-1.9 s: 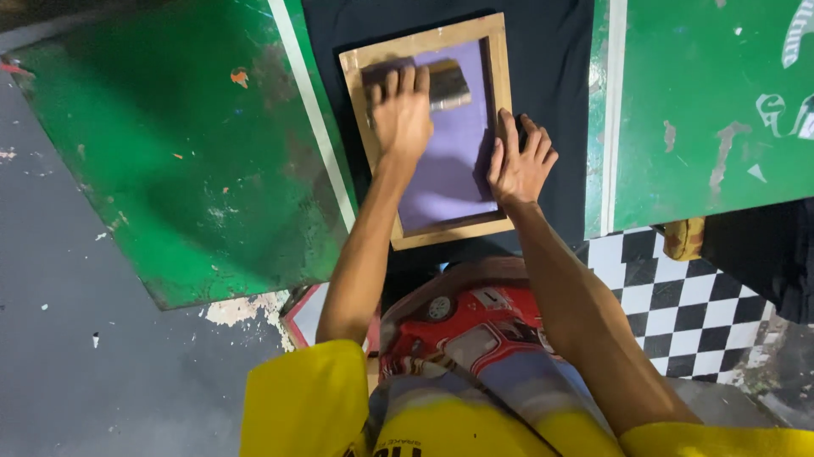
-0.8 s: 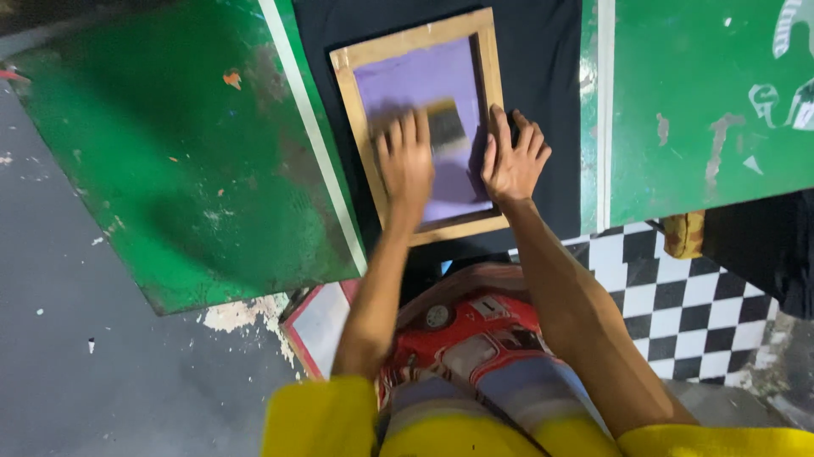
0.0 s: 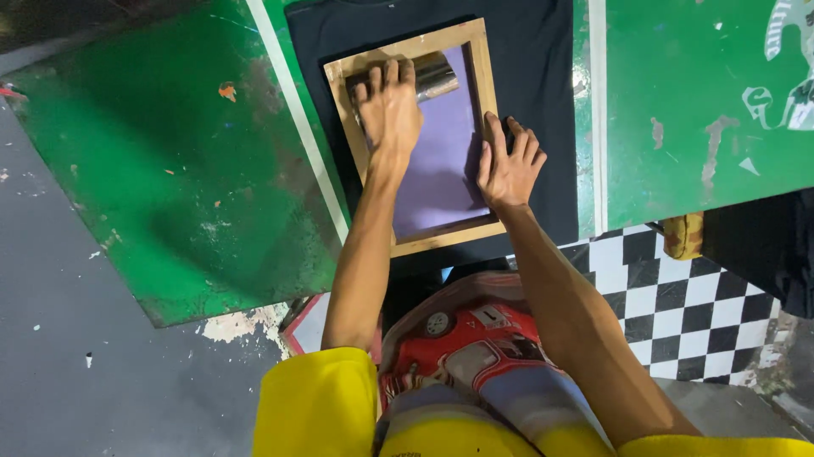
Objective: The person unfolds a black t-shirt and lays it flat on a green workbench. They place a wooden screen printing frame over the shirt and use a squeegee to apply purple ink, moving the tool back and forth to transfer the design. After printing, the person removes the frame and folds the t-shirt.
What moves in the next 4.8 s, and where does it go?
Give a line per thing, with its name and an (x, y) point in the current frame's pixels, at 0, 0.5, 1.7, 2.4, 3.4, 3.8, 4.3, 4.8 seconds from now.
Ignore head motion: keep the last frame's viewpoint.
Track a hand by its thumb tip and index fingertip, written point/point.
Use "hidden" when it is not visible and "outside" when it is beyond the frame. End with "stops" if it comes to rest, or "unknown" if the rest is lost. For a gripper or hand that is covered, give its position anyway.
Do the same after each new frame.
wooden screen printing frame with purple mesh: (417, 140) (418, 146) (407, 140) (406, 163) (373, 148) (370, 156) (372, 162) (375, 165)
squeegee with yellow blade: (404, 81) (435, 225) (422, 204) (410, 110) (378, 71) stops
left hand: (401, 101)/(405, 65) (434, 232)/(434, 211) (421, 225)/(422, 192) (409, 159)/(405, 102) (378, 233)/(361, 216) (371, 243)/(352, 231) (369, 255)/(354, 235) (364, 257)/(354, 237)
right hand: (486, 144)/(491, 116) (481, 149)/(485, 119) (471, 150)/(476, 118) (468, 165)/(471, 135) (435, 236)/(436, 211) (437, 237)/(437, 216) (444, 243)/(446, 219) (446, 244)/(448, 218)

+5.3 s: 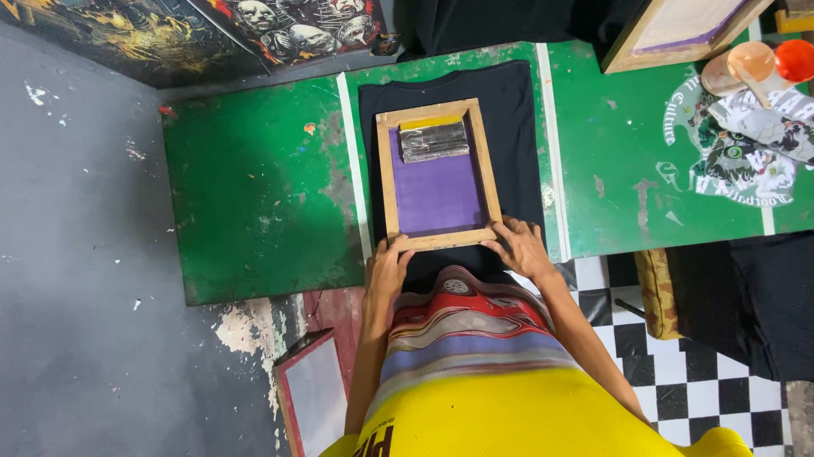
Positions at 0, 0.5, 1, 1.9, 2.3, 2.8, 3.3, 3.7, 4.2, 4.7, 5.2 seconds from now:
wooden screen printing frame with purple mesh: (439, 175) (439, 175) (440, 154) stops
squeegee with yellow blade: (434, 138) (434, 138) (434, 138) (438, 136) (442, 150) (445, 191) (441, 141) (443, 228) (441, 132) (443, 224) (443, 138)
left hand: (412, 251)/(405, 234) (418, 255)/(406, 242) (431, 176)/(431, 147) (439, 132)/(451, 101) (443, 147)/(453, 120) (447, 187)/(455, 155) (441, 136)/(451, 110) (444, 221)/(454, 195) (439, 129)/(450, 103) (442, 215)/(452, 189) (439, 144)/(450, 110)
right hand: (484, 242)/(487, 229) (482, 248)/(486, 236) (481, 180)/(494, 164) (491, 159)/(491, 137) stops

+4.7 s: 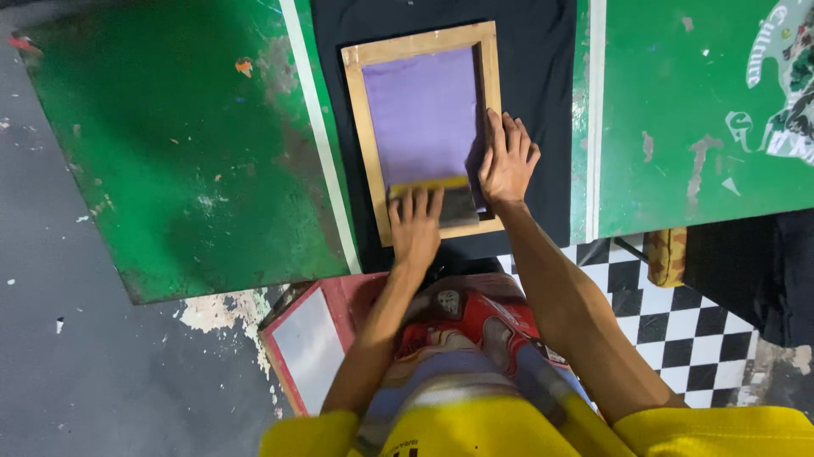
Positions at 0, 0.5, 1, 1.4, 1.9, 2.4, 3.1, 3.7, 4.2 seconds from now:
wooden screen printing frame with purple mesh: (429, 135) (426, 136) (427, 127) (429, 132) (427, 129) (422, 130) (418, 137) (419, 140) (386, 141)
squeegee with yellow blade: (432, 204) (427, 93) (426, 143) (431, 199) (424, 81) (430, 197) (408, 90) (387, 90) (387, 90)
left hand: (429, 215)/(439, 183) (419, 122)/(432, 74) (423, 159)/(434, 121) (429, 213)/(441, 178) (420, 100)/(436, 60) (425, 209)/(440, 178) (400, 103)/(417, 61) (410, 192)/(392, 144) (375, 239)/(363, 215)
right hand: (488, 146)/(492, 110) (490, 147)/(493, 111) (491, 141)/(493, 106) (490, 144)/(492, 108) (490, 145)/(494, 111) (486, 141)/(489, 106) (479, 144)/(481, 109) (472, 141)/(476, 110) (445, 236)/(445, 202)

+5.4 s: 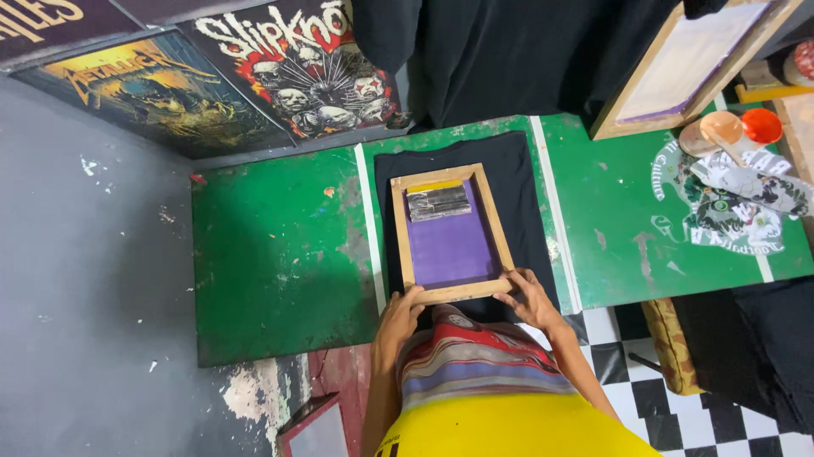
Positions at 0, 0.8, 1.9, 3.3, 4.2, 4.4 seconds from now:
wooden screen printing frame with purple mesh: (453, 232) (455, 240) (459, 223) (461, 215) stops
squeegee with yellow blade: (438, 199) (438, 199) (452, 196) (474, 291) (466, 234) (471, 291)
left hand: (423, 305)/(422, 287) (426, 315)/(428, 300) (453, 212)/(464, 179) (478, 292)/(486, 268) (468, 233)/(481, 210) (475, 284)/(485, 264)
right hand: (497, 295)/(499, 276) (497, 308)/(500, 290) (506, 229)/(509, 215) (519, 222)/(516, 210) stops

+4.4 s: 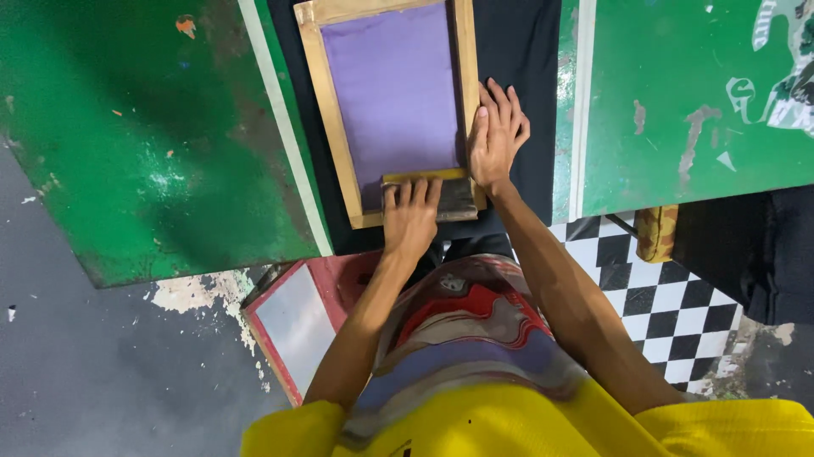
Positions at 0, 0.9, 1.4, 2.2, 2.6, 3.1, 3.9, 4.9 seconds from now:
squeegee with yellow blade: (429, 197) (412, 71) (427, 193) (417, 85) (428, 194) (416, 36) (427, 190) (387, 47)
left hand: (424, 203)/(435, 176) (404, 91)/(421, 45) (422, 205)/(433, 175) (406, 101)/(420, 63) (422, 207)/(432, 179) (397, 58)/(416, 14) (420, 201)/(432, 174) (377, 116)/(375, 47)
right hand: (484, 110)/(476, 86) (487, 111)/(481, 85) (486, 111)/(479, 85) (486, 109)/(479, 84) (484, 109)/(476, 85) (488, 107)/(479, 83) (485, 109)/(477, 86) (462, 120)/(473, 87)

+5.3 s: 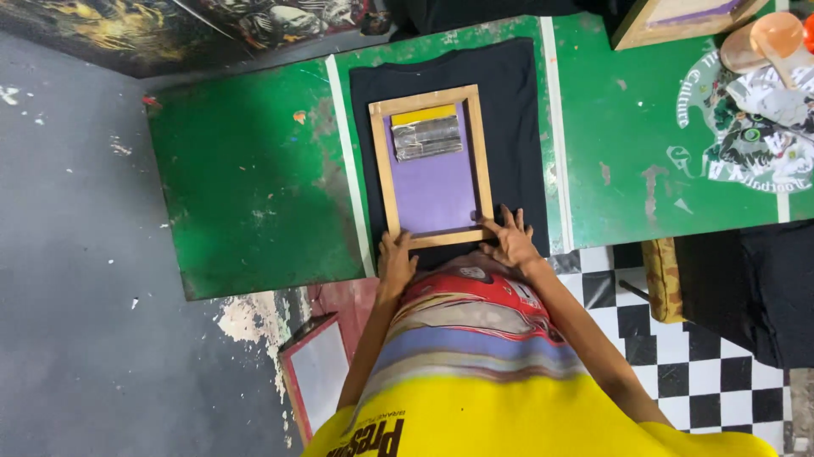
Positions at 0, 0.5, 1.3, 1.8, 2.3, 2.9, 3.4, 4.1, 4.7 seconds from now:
wooden screen printing frame with purple mesh: (432, 168) (425, 174) (436, 177) (447, 177) (441, 171) (451, 161) (508, 153) (567, 169) (558, 170)
left hand: (418, 257)/(409, 234) (403, 254)/(402, 237) (408, 255)/(381, 222) (408, 254)/(384, 230) (413, 254)/(392, 231) (412, 179)/(397, 179) (458, 174)/(441, 173) (519, 179)/(505, 175) (514, 189)/(487, 182)
right hand: (482, 250)/(478, 222) (475, 245)/(474, 224) (484, 226)/(502, 198) (499, 226)/(517, 211) (491, 235)/(504, 220) (490, 179)/(510, 159) (557, 158)/(570, 149) (611, 187)/(630, 179) (598, 201)/(620, 185)

